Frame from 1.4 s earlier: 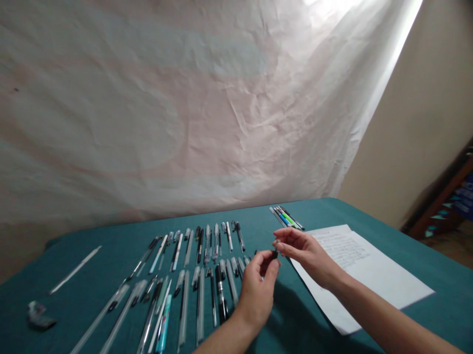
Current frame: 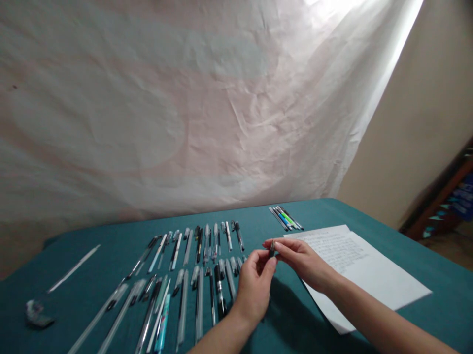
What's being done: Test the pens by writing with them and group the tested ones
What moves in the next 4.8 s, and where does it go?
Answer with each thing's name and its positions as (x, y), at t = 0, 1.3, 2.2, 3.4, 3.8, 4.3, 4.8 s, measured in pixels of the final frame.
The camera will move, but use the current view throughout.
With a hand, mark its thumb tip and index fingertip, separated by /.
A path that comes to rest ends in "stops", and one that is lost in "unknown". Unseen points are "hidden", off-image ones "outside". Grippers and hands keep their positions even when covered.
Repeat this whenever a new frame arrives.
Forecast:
black-grip gel pen: (271, 260) (273, 277) (359, 254) (368, 274) stops
small pen tip cone: (273, 245) (272, 247) (336, 262) (337, 280) stops
left hand: (276, 258)/(278, 254) (280, 261)/(276, 263) outside/(342, 315) outside/(340, 321) unknown
right hand: (277, 245)/(267, 246) (274, 248)/(270, 251) (339, 262)/(333, 261) (341, 275)/(345, 284) stops

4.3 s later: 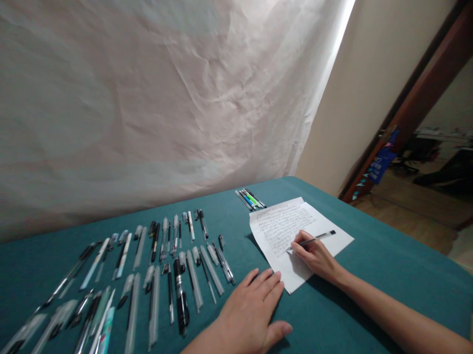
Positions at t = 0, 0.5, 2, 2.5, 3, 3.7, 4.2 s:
black-grip gel pen: (313, 239) (313, 240) (227, 247) (232, 249) (231, 276) stops
clear pen cap with black clip: (221, 242) (221, 242) (216, 243) (209, 243) (202, 242) (210, 245) (209, 246)
small pen tip cone: (290, 249) (289, 251) (221, 226) (229, 212) (214, 246) hidden hidden
right hand: (293, 244)/(297, 251) (293, 244)/(297, 251) (225, 247)/(218, 238) (226, 250)/(221, 234) (229, 258)/(220, 258) (227, 257)/(220, 257) (226, 257)/(218, 258)

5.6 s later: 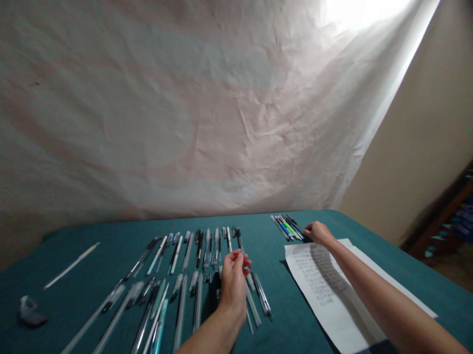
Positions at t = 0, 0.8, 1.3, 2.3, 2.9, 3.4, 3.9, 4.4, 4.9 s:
translucent retractable pen barrel: (263, 298) (263, 298) (260, 295) (279, 291) (280, 294) (280, 295) (274, 288) (254, 266) (255, 272)
black ink refill: (259, 294) (259, 294) (257, 288) (261, 265) (248, 256) (256, 261) (263, 256) (249, 235) (251, 237)
left hand: (243, 254)/(241, 252) (241, 254)/(240, 252) (238, 255)/(237, 252) (267, 261)/(267, 261) (239, 237)/(241, 238) (253, 246)/(256, 246) (274, 265)/(272, 258) (259, 245)/(256, 235) (258, 246)/(255, 237)
right hand: (305, 232)/(305, 234) (301, 226)/(301, 229) (261, 295)/(259, 272) (271, 283)/(272, 285) (267, 285)/(264, 288) (266, 281)/(266, 286) (267, 275)/(265, 280) (259, 272)/(257, 274) (257, 275)/(254, 278)

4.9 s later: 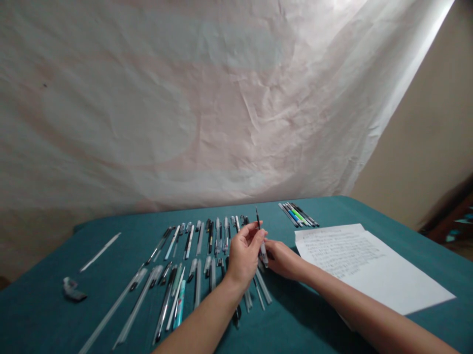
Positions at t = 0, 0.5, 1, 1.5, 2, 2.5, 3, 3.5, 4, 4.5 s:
translucent retractable pen barrel: (264, 254) (266, 256) (263, 255) (263, 253) (265, 252) (263, 246) (254, 237) (259, 246) (268, 249) (269, 251)
black ink refill: (259, 222) (262, 227) (260, 225) (272, 233) (274, 235) (269, 227) (257, 219) (264, 228) (275, 235) (275, 239)
frosted pen grip section: (260, 264) (260, 264) (260, 264) hidden hidden hidden (259, 255) (275, 237) (287, 209) (282, 223)
left hand: (266, 231)/(263, 223) (268, 235)/(264, 230) (267, 235)/(262, 229) (275, 243)/(273, 237) (275, 244)/(275, 238) (270, 238)/(269, 232) (259, 229)/(256, 224) (265, 238)/(264, 233) (274, 245)/(274, 241) (276, 247)/(276, 240)
right hand: (266, 258)/(263, 261) (269, 263)/(264, 261) (279, 261)/(273, 262) (289, 214)/(284, 214) (283, 222)/(279, 223) (279, 232)/(276, 234) (257, 259)/(255, 250) (275, 241)/(278, 246) (287, 214)/(284, 213) (282, 225)/(281, 225)

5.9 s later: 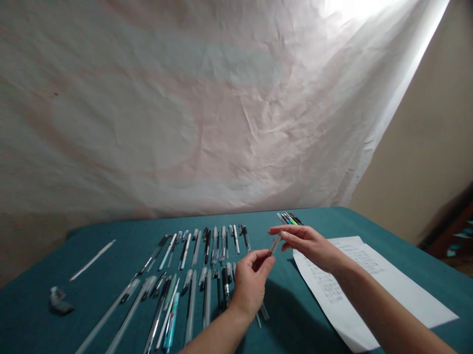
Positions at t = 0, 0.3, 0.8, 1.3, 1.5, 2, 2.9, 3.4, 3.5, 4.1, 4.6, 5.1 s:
translucent retractable pen barrel: (268, 258) (267, 258) (267, 257) (268, 257) (268, 258) (268, 260) (269, 261) (274, 271) (273, 271) (263, 265) (266, 262) (271, 263)
frosted pen grip section: (276, 243) (275, 243) (274, 243) (274, 244) (272, 246) (272, 247) (272, 248) (275, 247) (275, 246) (251, 237) (253, 240) (257, 239)
left hand: (275, 258)/(274, 252) (275, 258)/(272, 254) (274, 258)/(271, 255) (273, 258)/(268, 257) (274, 259)/(267, 258) (276, 260)/(269, 259) (278, 261)/(271, 262) (280, 259)/(280, 262) (280, 259)/(279, 263) (259, 245)/(262, 247) (259, 249)/(264, 250) (265, 250)/(273, 251)
right hand: (282, 234)/(271, 233) (281, 235)/(271, 235) (282, 234)/(270, 232) (280, 234)/(270, 231) (277, 236)/(274, 240) (278, 238)/(269, 237) (274, 239)/(266, 238) (277, 233)/(264, 236) (275, 235)/(265, 239) (271, 252)/(266, 227) (277, 292)/(261, 274) (287, 283)/(271, 252)

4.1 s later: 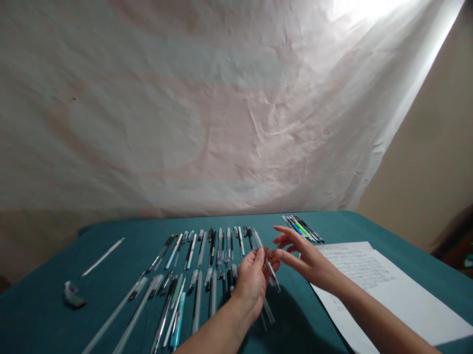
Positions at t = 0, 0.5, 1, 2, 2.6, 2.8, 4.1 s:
translucent retractable pen barrel: (270, 267) (272, 264) (277, 266) (411, 300) (404, 297) (403, 296) (385, 335)
frosted pen grip section: (257, 239) (259, 242) (264, 241) (368, 290) (368, 298) (369, 300) (353, 293)
left hand: (266, 247)/(269, 249) (265, 251)/(270, 253) (272, 252)/(279, 254) outside/(371, 348) outside/(370, 344) outside/(371, 347) outside/(365, 337)
right hand: (278, 254)/(273, 229) (284, 296)/(268, 277) (294, 286)/(278, 255) (373, 290)/(360, 284) (364, 292)/(369, 301) (366, 293)/(372, 302) (351, 303)/(338, 293)

